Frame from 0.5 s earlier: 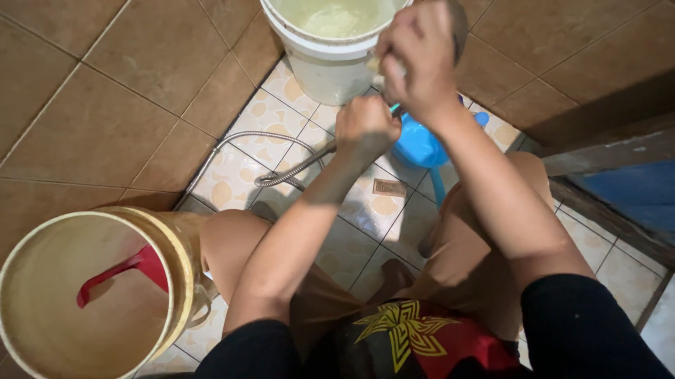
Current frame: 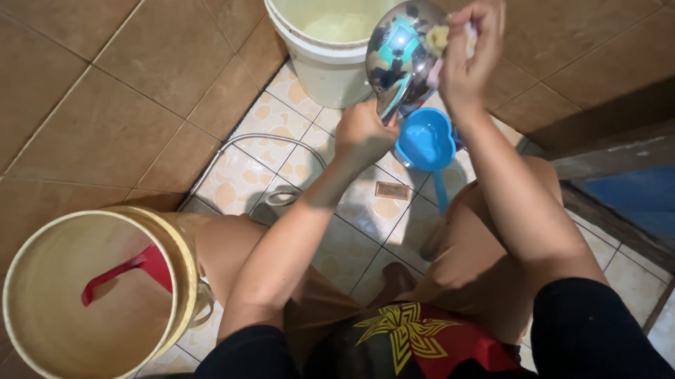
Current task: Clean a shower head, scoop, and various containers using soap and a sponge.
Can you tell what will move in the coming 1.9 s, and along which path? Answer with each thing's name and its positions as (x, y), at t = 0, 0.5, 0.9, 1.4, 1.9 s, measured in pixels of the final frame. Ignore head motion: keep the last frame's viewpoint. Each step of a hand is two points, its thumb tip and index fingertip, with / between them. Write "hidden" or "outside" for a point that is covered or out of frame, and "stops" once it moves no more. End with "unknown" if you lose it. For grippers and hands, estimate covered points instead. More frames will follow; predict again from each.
yellow sponge: (445, 42) (398, 51) (390, 103) (412, 84) (451, 46)
left hand: (396, 119)/(392, 112) (400, 123)/(394, 122) (409, 120)/(399, 117) (404, 129)/(392, 125) (411, 137)/(403, 133)
right hand: (457, 20)/(458, 22) (416, 30)/(415, 28) (410, 82)/(409, 80) (427, 71)/(425, 68) (470, 29)/(473, 24)

